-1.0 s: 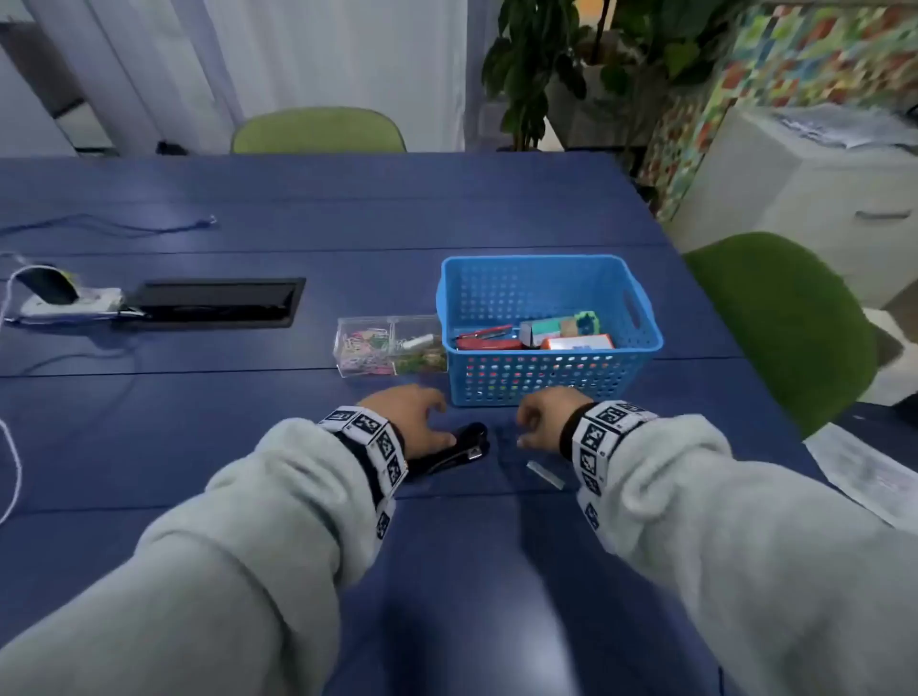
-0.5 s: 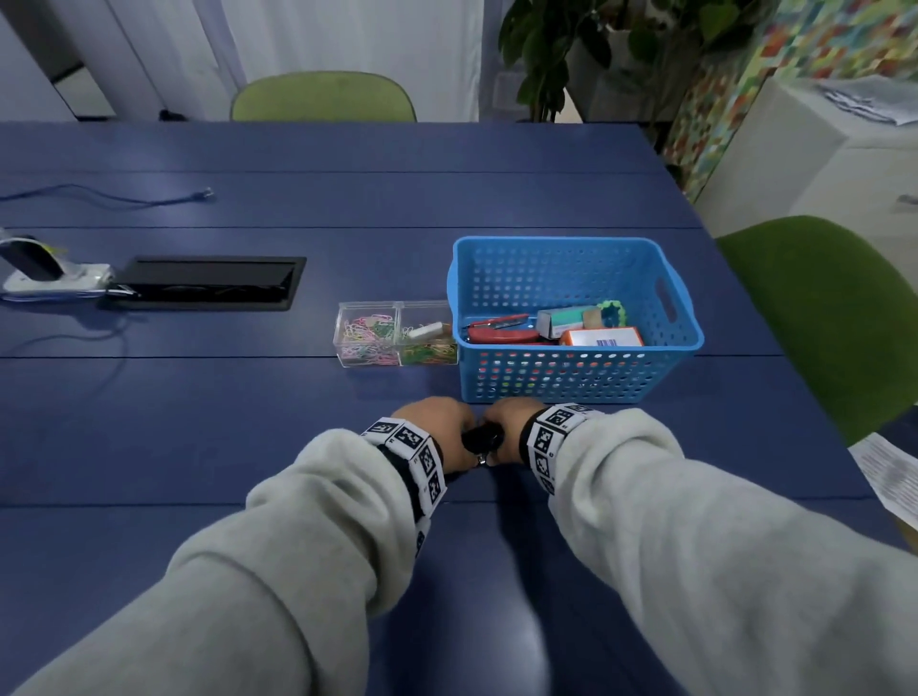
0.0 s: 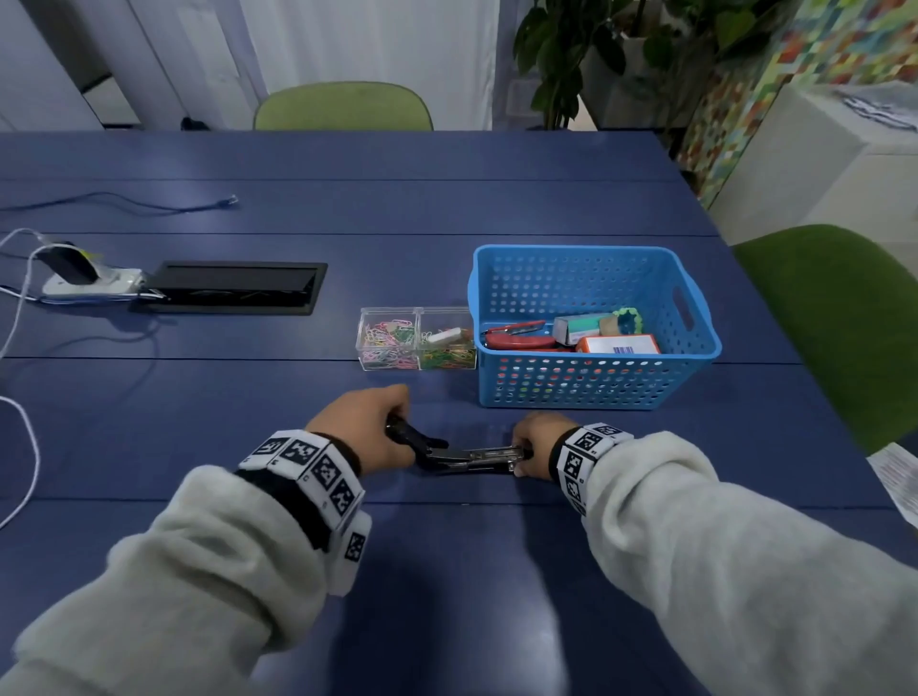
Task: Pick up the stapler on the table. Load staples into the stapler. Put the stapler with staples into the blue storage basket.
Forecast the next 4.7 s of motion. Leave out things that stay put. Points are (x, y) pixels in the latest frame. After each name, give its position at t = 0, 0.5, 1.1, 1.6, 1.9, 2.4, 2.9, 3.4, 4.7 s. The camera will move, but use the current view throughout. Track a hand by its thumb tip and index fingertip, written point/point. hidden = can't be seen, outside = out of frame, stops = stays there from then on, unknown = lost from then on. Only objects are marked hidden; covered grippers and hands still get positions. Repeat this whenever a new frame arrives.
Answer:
black stapler: (456, 456) (458, 458) (493, 466) (500, 469) (505, 471) (506, 473) (506, 476) (492, 472) (547, 463)
silver strip of staples: (578, 486) (578, 486) (578, 486) (578, 471) (539, 456) (531, 468) (529, 470) hidden hidden
left hand: (407, 449)/(399, 427) (397, 474)/(398, 444) (454, 471)/(476, 445) (460, 471)/(483, 451) (468, 477)/(491, 453) (476, 482)/(499, 457) (477, 483)/(499, 458) (437, 485)/(442, 452) (537, 480)/(543, 444)
right hand: (514, 471)/(519, 453) (515, 471)/(520, 453) (589, 485)/(606, 462) (589, 485)/(601, 483) (553, 465)/(545, 454) (544, 470)/(540, 464) (544, 471)/(539, 467) (549, 479)/(548, 475) (555, 485)/(558, 453)

